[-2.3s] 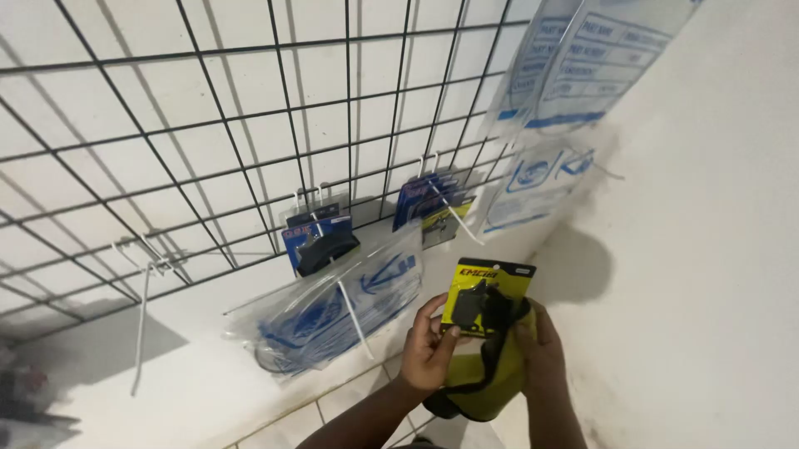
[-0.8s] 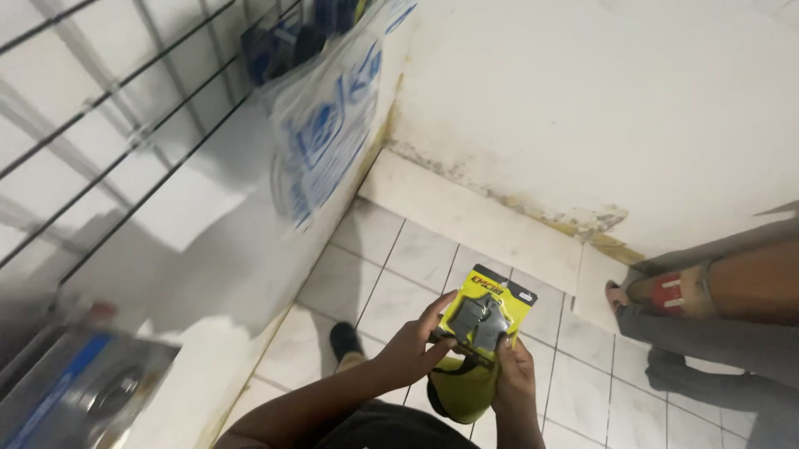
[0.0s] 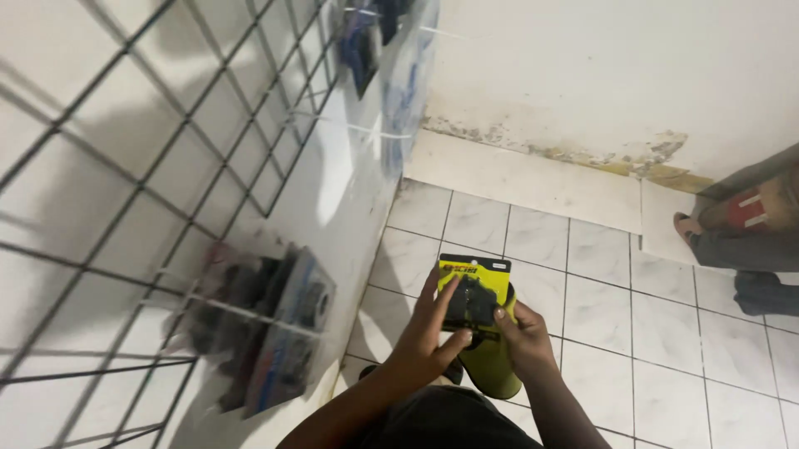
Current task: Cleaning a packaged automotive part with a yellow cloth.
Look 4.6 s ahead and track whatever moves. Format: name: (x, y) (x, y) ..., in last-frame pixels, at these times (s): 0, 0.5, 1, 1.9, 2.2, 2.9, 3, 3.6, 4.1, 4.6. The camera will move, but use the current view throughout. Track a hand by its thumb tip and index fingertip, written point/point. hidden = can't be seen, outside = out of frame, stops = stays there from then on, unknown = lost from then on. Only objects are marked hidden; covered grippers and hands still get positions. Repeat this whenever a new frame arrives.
yellow EMCIBI brake pad package: (473, 293) (461, 297) (492, 333) (497, 351) (490, 338) (488, 359) (486, 359) (487, 339) (498, 358) (499, 356)
yellow cloth with black trim: (493, 353) (435, 334) (501, 345) (486, 355) (463, 366) (479, 358) (475, 356) (468, 366) (491, 344) (510, 333)
left hand: (465, 331)/(456, 280) (427, 294)/(473, 281) (502, 363)/(463, 317) (500, 375)/(472, 319) (496, 370)/(471, 315) (477, 374)/(458, 322) (474, 372)/(457, 320) (471, 359)/(462, 312) (472, 357)/(471, 314) (469, 353)/(473, 314)
right hand: (495, 315)/(486, 305) (455, 366)/(459, 330) (489, 358)/(484, 350) (486, 363)/(466, 343) (476, 382)/(453, 363) (482, 363)/(459, 342) (478, 367)/(455, 344) (472, 376)/(456, 355) (494, 362)/(476, 338) (512, 346)/(495, 316)

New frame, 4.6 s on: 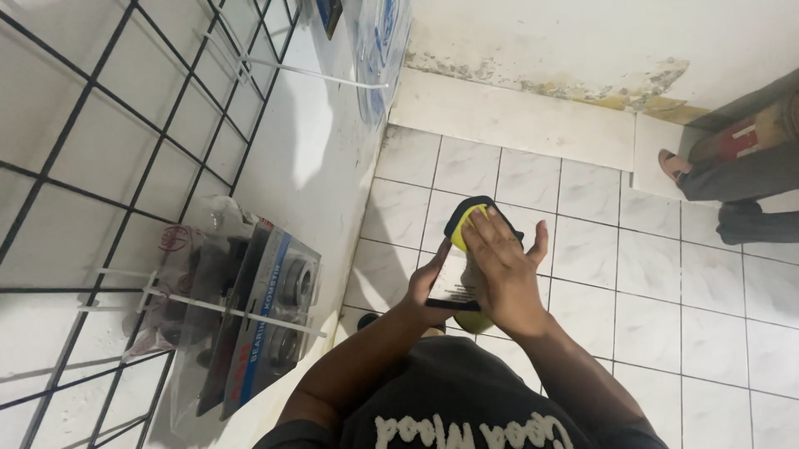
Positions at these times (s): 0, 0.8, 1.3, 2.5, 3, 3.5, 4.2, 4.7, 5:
yellow EMCIBI brake pad package: (467, 267) (466, 267) (463, 263) (452, 224) (457, 230) (454, 234) (435, 247) (444, 241) (452, 251)
yellow cloth with black trim: (476, 243) (474, 247) (468, 266) (440, 271) (443, 272) (438, 285) (452, 312) (464, 317) (473, 306)
left hand: (437, 268)/(439, 229) (429, 258)/(439, 227) (428, 251)/(442, 224) (423, 224)/(444, 207) (426, 230)/(447, 216) (424, 236)/(446, 224) (407, 229)/(442, 233) (414, 241)/(443, 229) (413, 246)/(441, 233)
right hand: (478, 255)/(458, 228) (472, 261)/(457, 233) (468, 266)/(451, 238) (445, 274)/(416, 266) (440, 284)/(419, 277) (432, 300)/(414, 294) (459, 304)/(434, 301) (476, 314)/(454, 302) (496, 303)/(472, 284)

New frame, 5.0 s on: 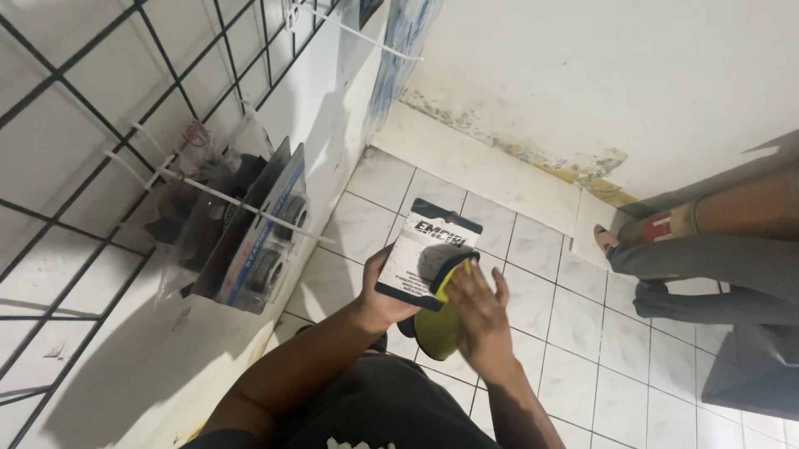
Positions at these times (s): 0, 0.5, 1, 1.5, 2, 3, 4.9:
yellow EMCIBI brake pad package: (428, 254) (435, 265) (439, 277) (438, 270) (436, 270) (447, 267) (434, 259)
yellow cloth with black trim: (443, 306) (443, 269) (439, 298) (437, 286) (440, 291) (441, 278) (439, 271)
left hand: (392, 244)/(421, 236) (412, 258)/(436, 247) (419, 268)/(435, 252) (425, 276)/(435, 255) (433, 288)/(439, 258) (437, 289)/(423, 240) (394, 246)/(436, 234)
right hand: (465, 306)/(446, 283) (434, 307)/(427, 287) (419, 297)/(415, 269) (415, 280)/(418, 239) (413, 281)/(420, 240) (429, 269)/(431, 232) (433, 268)/(439, 231)

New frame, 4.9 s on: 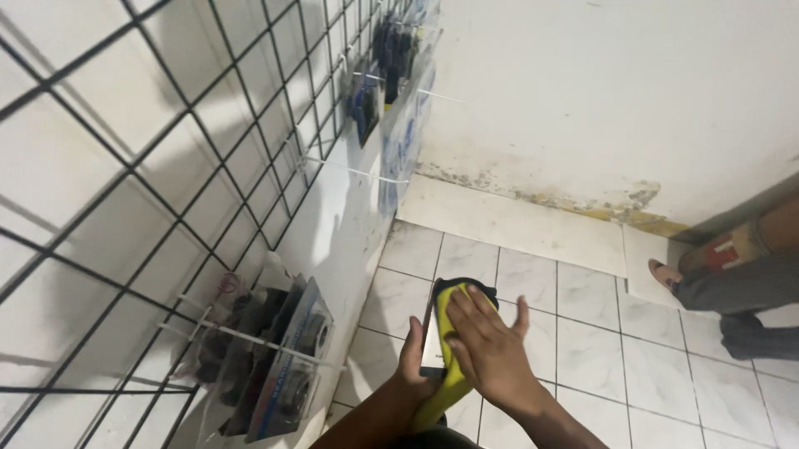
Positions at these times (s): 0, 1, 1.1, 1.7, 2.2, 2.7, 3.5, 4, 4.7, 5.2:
yellow cloth with black trim: (456, 345) (449, 345) (458, 347) (469, 357) (483, 358) (480, 353) (481, 360) (484, 355) (484, 360) (484, 369)
left hand: (412, 323)/(451, 305) (438, 336)/(434, 297) (432, 331)/(438, 290) (460, 373)/(439, 346) (464, 343)/(452, 287) (448, 331)/(429, 285) (449, 336)/(432, 289) (448, 337)/(432, 290) (450, 339)/(432, 293) (449, 343)/(433, 297)
right hand: (449, 343)/(449, 305) (454, 342)/(451, 303) (458, 336)/(457, 298) (471, 320)/(481, 276) (506, 297)/(503, 285) (503, 298)/(492, 298) (502, 302)/(493, 308) (493, 308)/(487, 308) (490, 321)/(494, 308) (506, 310)/(492, 310)

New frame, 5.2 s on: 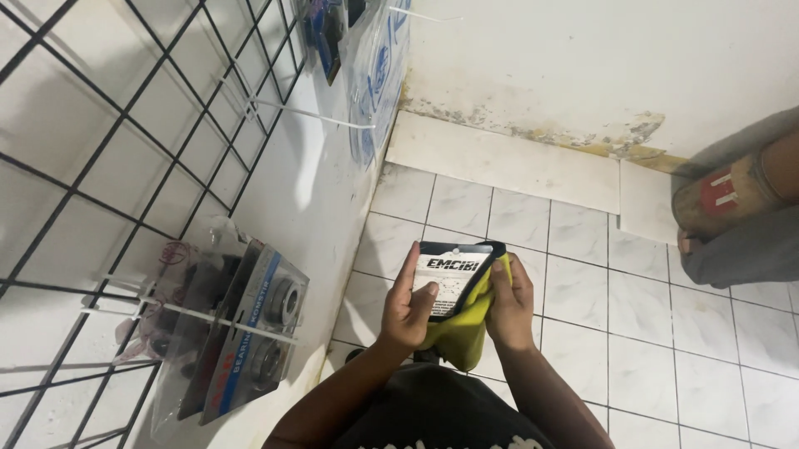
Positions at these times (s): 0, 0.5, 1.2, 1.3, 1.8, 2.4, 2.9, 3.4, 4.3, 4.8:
yellow EMCIBI brake pad package: (451, 279) (446, 285) (445, 286) (444, 282) (444, 251) (437, 248) (423, 241) (430, 235) (442, 240) (452, 249)
yellow cloth with black trim: (471, 317) (475, 305) (469, 314) (465, 315) (451, 319) (429, 321) (456, 308) (443, 293) (442, 287) (438, 277)
left hand: (434, 293)/(418, 247) (437, 294)/(422, 247) (437, 296)/(415, 250) (433, 289)/(409, 244) (438, 263)/(407, 216) (389, 222)/(439, 207) (380, 221)/(427, 203) (398, 227)/(435, 202) (410, 216)/(461, 211) (426, 258)/(469, 220)
right hand: (495, 258)/(481, 258) (481, 258)/(480, 258) (490, 257)/(477, 271) (479, 267)/(471, 276) (475, 287)/(477, 286) (433, 316)/(425, 314) (487, 290)/(480, 272) (448, 305)/(441, 285) (424, 320)/(420, 287) (404, 322)/(417, 263)

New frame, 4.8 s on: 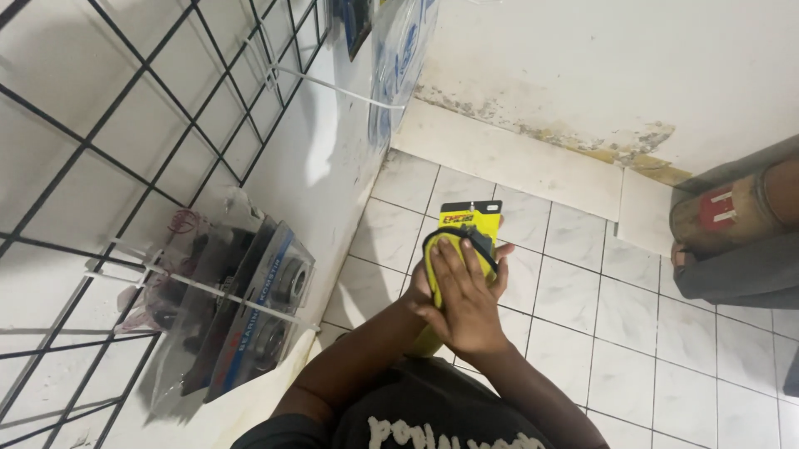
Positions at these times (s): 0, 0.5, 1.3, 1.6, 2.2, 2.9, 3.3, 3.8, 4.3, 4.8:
yellow EMCIBI brake pad package: (464, 247) (461, 240) (461, 261) (458, 267) (457, 265) (457, 270) (451, 269) (450, 270) (450, 268) (445, 262)
yellow cloth with black trim: (448, 274) (446, 265) (447, 278) (445, 279) (445, 287) (451, 293) (448, 293) (457, 282) (467, 277) (453, 285)
left hand: (437, 254)/(485, 219) (439, 246)/(476, 225) (399, 253)/(424, 248) (428, 246)/(452, 244) (452, 274)/(455, 234) (413, 242)/(460, 251) (410, 242)/(461, 244) (408, 243)/(458, 248) (406, 235)/(459, 249) (402, 228)/(458, 237)
right hand: (408, 318)/(428, 258) (403, 313)/(433, 249) (439, 273)/(439, 232) (446, 277)/(433, 248) (449, 282)/(433, 256) (456, 276)/(448, 246) (449, 288)/(447, 253) (463, 282)/(457, 247) (463, 278)/(468, 239) (453, 286)/(458, 248)

